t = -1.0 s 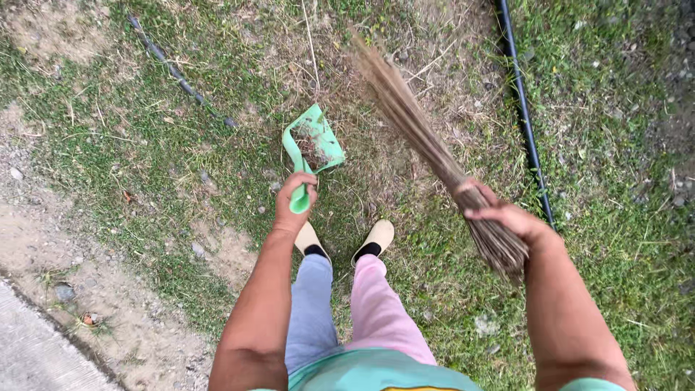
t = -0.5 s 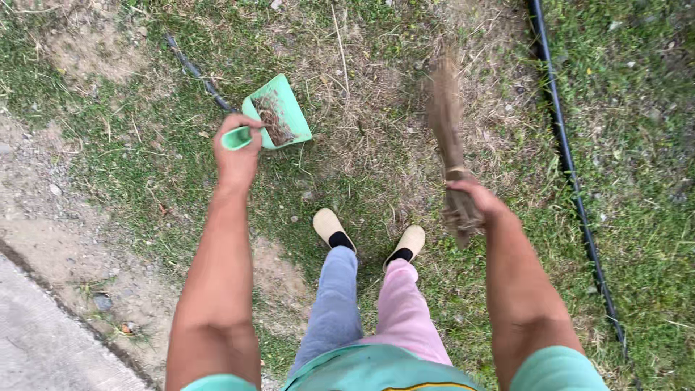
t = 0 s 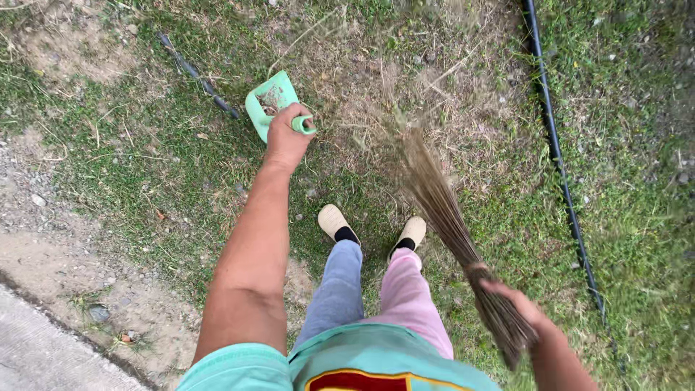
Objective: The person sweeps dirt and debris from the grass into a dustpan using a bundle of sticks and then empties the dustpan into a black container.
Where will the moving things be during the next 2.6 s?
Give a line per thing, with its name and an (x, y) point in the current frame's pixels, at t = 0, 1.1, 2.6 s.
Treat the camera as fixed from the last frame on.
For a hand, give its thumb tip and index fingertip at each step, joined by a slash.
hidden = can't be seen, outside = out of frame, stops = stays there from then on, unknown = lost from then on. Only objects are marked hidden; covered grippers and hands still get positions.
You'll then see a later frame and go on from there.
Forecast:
green plastic dustpan: (275, 106) (277, 113) outside
bundle of sticks broom: (465, 252) (433, 164) (383, 7)
left hand: (309, 124)/(305, 120) (272, 124)/(268, 120) (184, 44)/(174, 41)
right hand: (475, 276)/(468, 277) (455, 213)/(456, 187) (465, 55)/(425, 1)

